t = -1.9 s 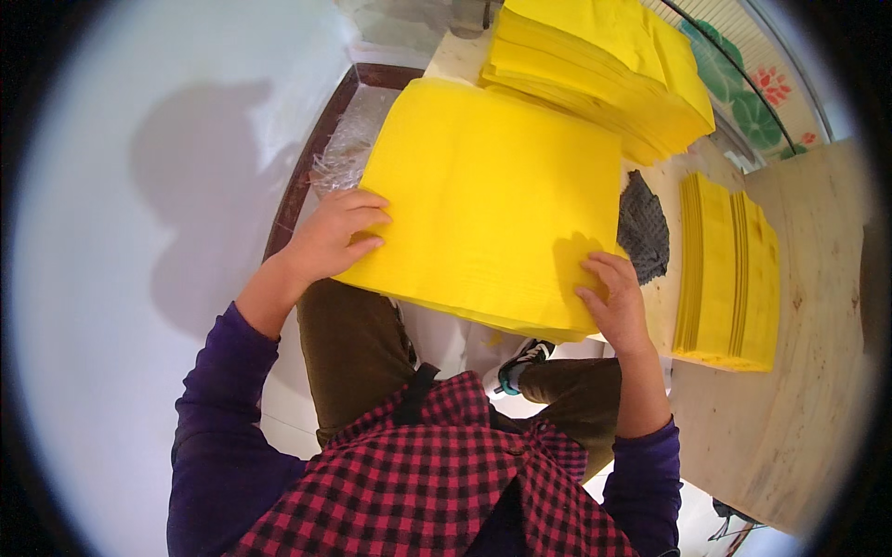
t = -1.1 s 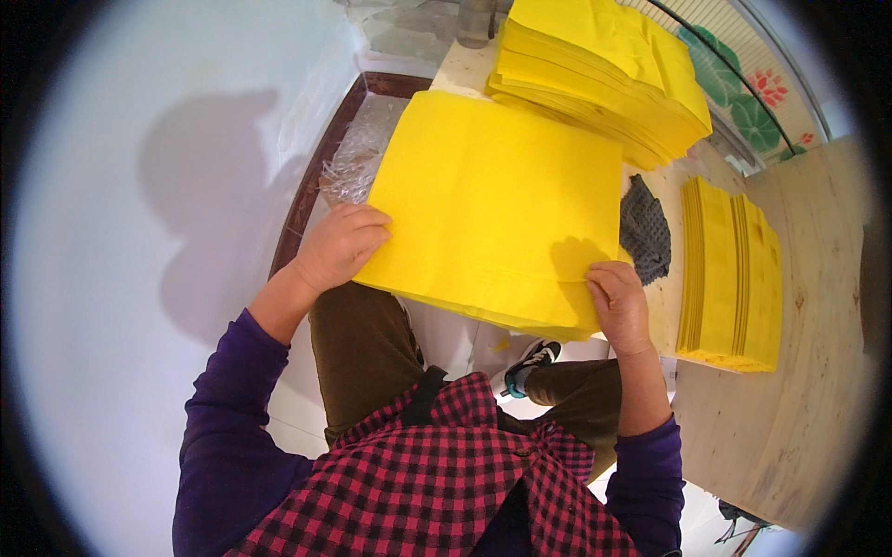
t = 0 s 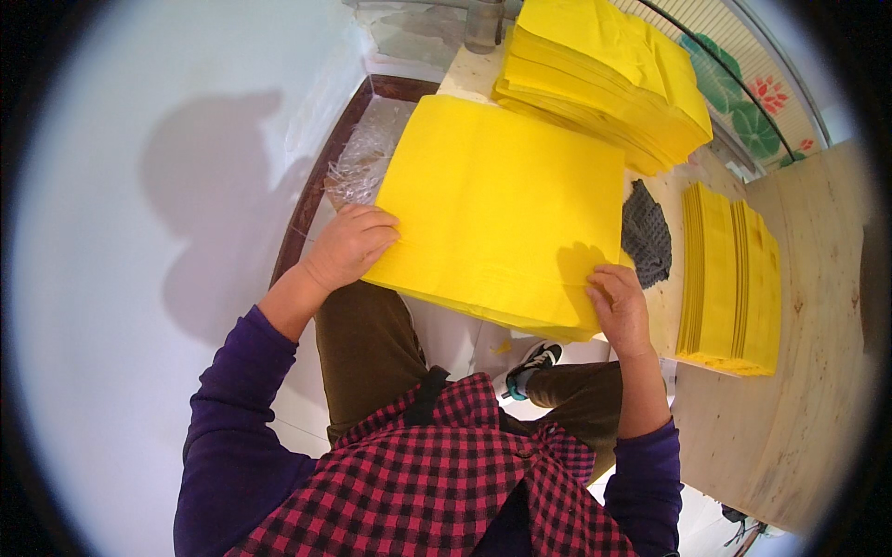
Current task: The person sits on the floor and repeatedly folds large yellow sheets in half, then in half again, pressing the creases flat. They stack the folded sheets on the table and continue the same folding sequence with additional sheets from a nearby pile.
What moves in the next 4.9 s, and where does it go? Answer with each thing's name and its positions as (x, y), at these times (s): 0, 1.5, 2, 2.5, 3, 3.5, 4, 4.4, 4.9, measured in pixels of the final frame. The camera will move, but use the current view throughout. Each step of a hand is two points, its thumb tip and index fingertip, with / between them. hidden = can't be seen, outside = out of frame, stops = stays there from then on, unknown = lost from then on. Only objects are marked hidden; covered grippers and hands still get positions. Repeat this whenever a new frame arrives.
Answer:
left hand: (386, 243)/(392, 237) (374, 208)/(379, 189) (358, 192)/(368, 178) (398, 112)/(413, 130) (362, 133)/(386, 140) (368, 161)/(381, 158) (419, 177)/(416, 173) (427, 181)/(429, 170) (456, 223)/(467, 199)
right hand: (596, 291)/(596, 279) (616, 295)/(617, 280) (612, 304)/(618, 284) (608, 299)/(619, 278) (610, 303)/(619, 282) (627, 295)/(625, 278) (592, 238)/(590, 234) (593, 233)/(594, 225) (635, 285)/(628, 276)

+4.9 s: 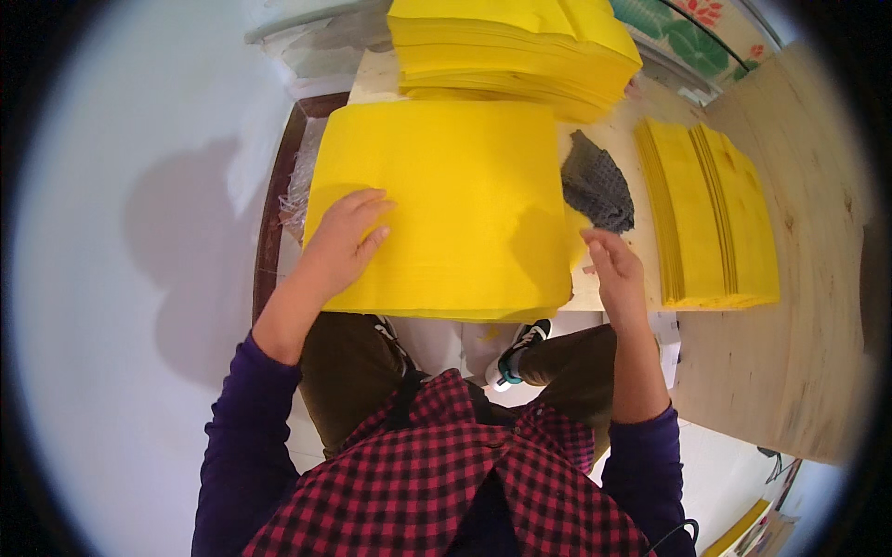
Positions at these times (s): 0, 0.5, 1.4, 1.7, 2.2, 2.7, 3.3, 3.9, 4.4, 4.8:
large yellow paper sheets: (440, 203) (446, 202) (475, 202) (470, 198) (458, 196) (455, 194) (441, 193) (431, 187) stops
left hand: (382, 232)/(388, 206) (505, 301)/(513, 260) (529, 281)/(529, 256) (523, 265)/(522, 254) (516, 253)/(511, 243) (521, 256)/(515, 246) (482, 289)/(487, 248) (312, 283)/(323, 260) (319, 257)/(320, 247) (319, 240)/(325, 237)
right hand: (593, 244)/(584, 236) (581, 310)/(574, 301) (565, 313)/(558, 308) (564, 314)/(558, 308) (571, 312)/(566, 303) (546, 272)/(550, 233) (545, 256)/(544, 248) (558, 253)/(559, 245) (562, 245)/(561, 238) (563, 235)/(560, 225)

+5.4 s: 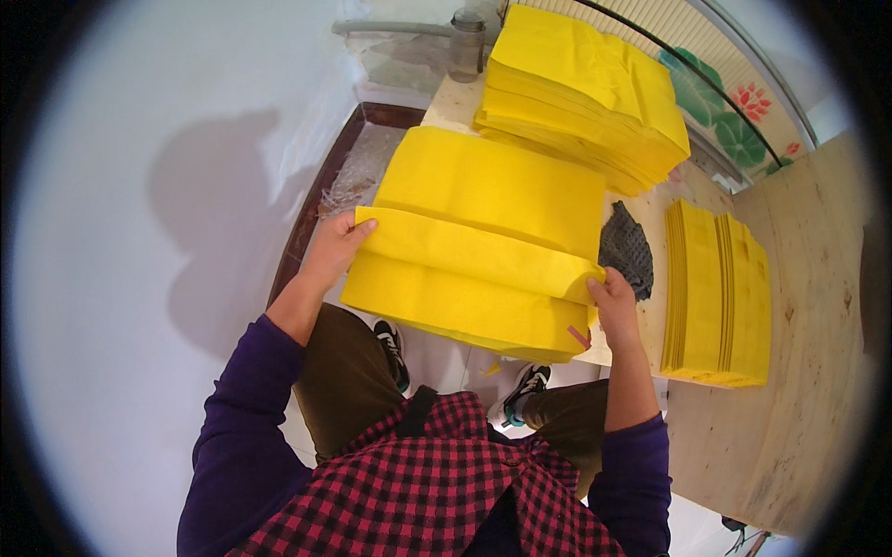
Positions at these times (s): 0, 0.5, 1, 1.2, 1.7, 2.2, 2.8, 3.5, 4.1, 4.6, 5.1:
left hand: (374, 222)/(380, 224) (375, 225)/(382, 225) (373, 222)/(382, 222) (374, 224)/(381, 223) (380, 245)/(384, 223) (384, 253)/(383, 223) (368, 220)/(375, 220) (375, 242)/(376, 225) (377, 236)/(377, 226) (370, 237)/(373, 229) (369, 233)/(372, 228)
right hand: (590, 280)/(588, 277) (588, 281)/(586, 274) (589, 279)/(586, 276) (588, 280)/(585, 272) (589, 279)/(586, 278) (587, 281)/(586, 273) (588, 282)/(587, 274) (588, 282)/(586, 273) (587, 284)/(586, 275) (597, 283)/(586, 283) (577, 304)/(580, 290)

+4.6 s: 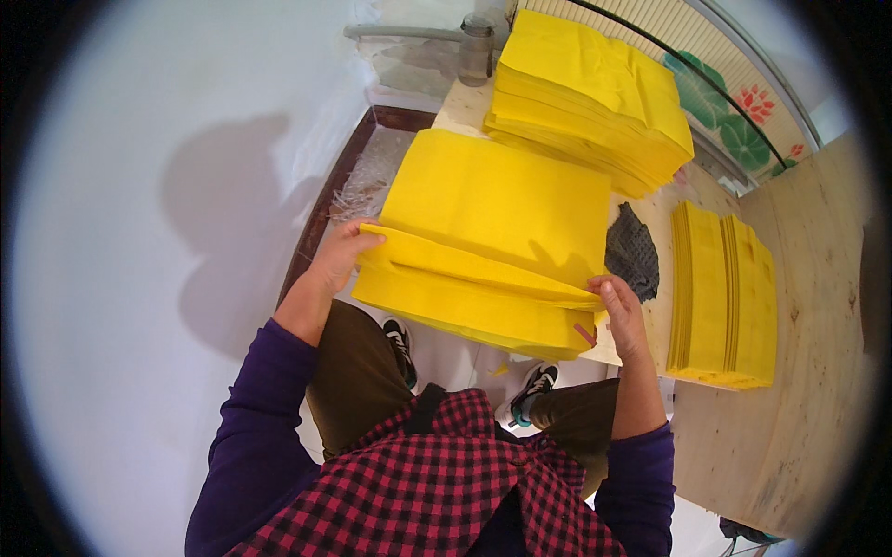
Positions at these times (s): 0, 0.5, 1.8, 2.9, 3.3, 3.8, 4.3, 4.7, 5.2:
left hand: (381, 236)/(384, 228) (380, 232)/(384, 228) (392, 198)/(395, 193) (387, 233)/(390, 187) (379, 221)/(370, 186) stops
right hand: (603, 282)/(592, 283) (583, 303)/(586, 289) (589, 260)/(586, 255) (587, 263)/(585, 256) (587, 262)/(585, 257) (596, 276)/(609, 259) (603, 284)/(620, 269) (602, 282)/(613, 270) (586, 288)/(607, 260)

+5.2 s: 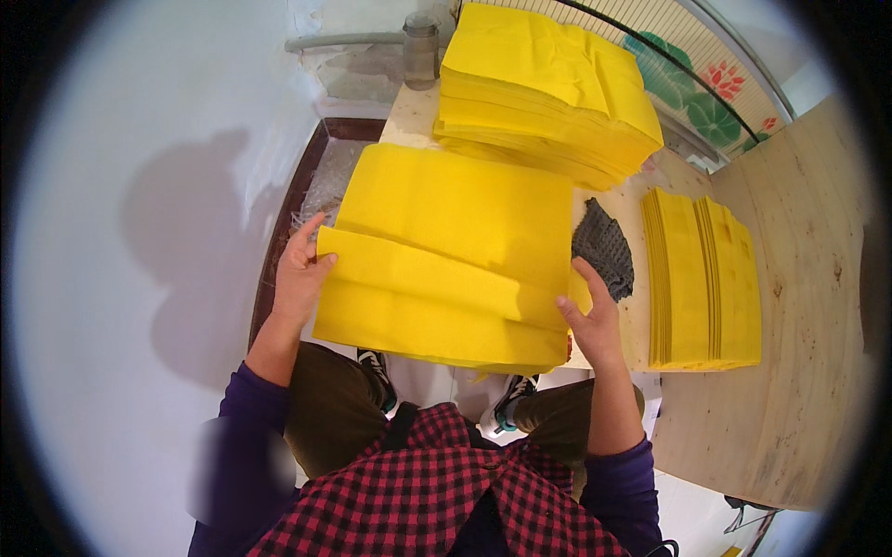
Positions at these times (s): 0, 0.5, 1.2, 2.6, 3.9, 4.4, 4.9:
left hand: (335, 257)/(325, 216) (330, 257)/(333, 240) (331, 247)/(335, 235) (340, 257)/(329, 222) (463, 305)/(471, 256) (453, 289)/(448, 246) (445, 286)/(446, 243)
right hand: (556, 297)/(577, 264) (520, 356)/(525, 300) (562, 271)/(564, 263) (551, 274)/(567, 257) (548, 275)/(568, 255) (551, 276)/(566, 257) (415, 283)/(440, 235)

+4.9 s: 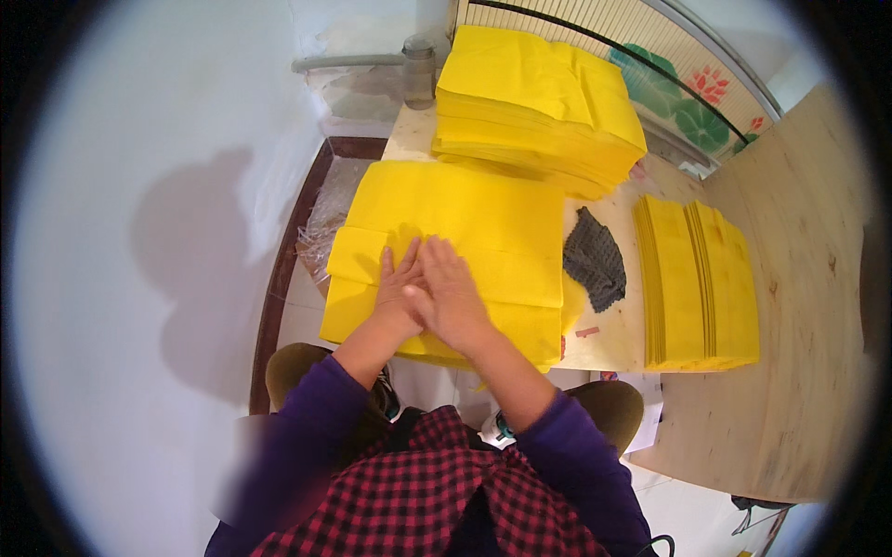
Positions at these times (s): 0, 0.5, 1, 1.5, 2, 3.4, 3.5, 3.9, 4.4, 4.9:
large yellow paper sheets: (452, 231) (451, 235) (452, 228) (452, 232) (449, 230) (453, 236) (455, 235) (453, 229) (451, 249) (449, 252)
left hand: (444, 293)/(445, 253) (421, 278)/(413, 241) (364, 257)/(346, 222) (443, 267)/(436, 231) (328, 246)/(318, 219) (364, 200)/(370, 199) (370, 191)/(375, 187) (366, 195)/(372, 184) (357, 236)/(355, 229) (328, 224)/(346, 219)
right hand: (416, 289)/(439, 245) (469, 290)/(505, 257) (512, 286)/(552, 259) (471, 282)/(497, 248) (538, 287)/(563, 258) (558, 222)/(555, 227) (557, 214)/(556, 219) (559, 218)/(558, 215) (558, 266)/(559, 259) (555, 271)/(556, 263)

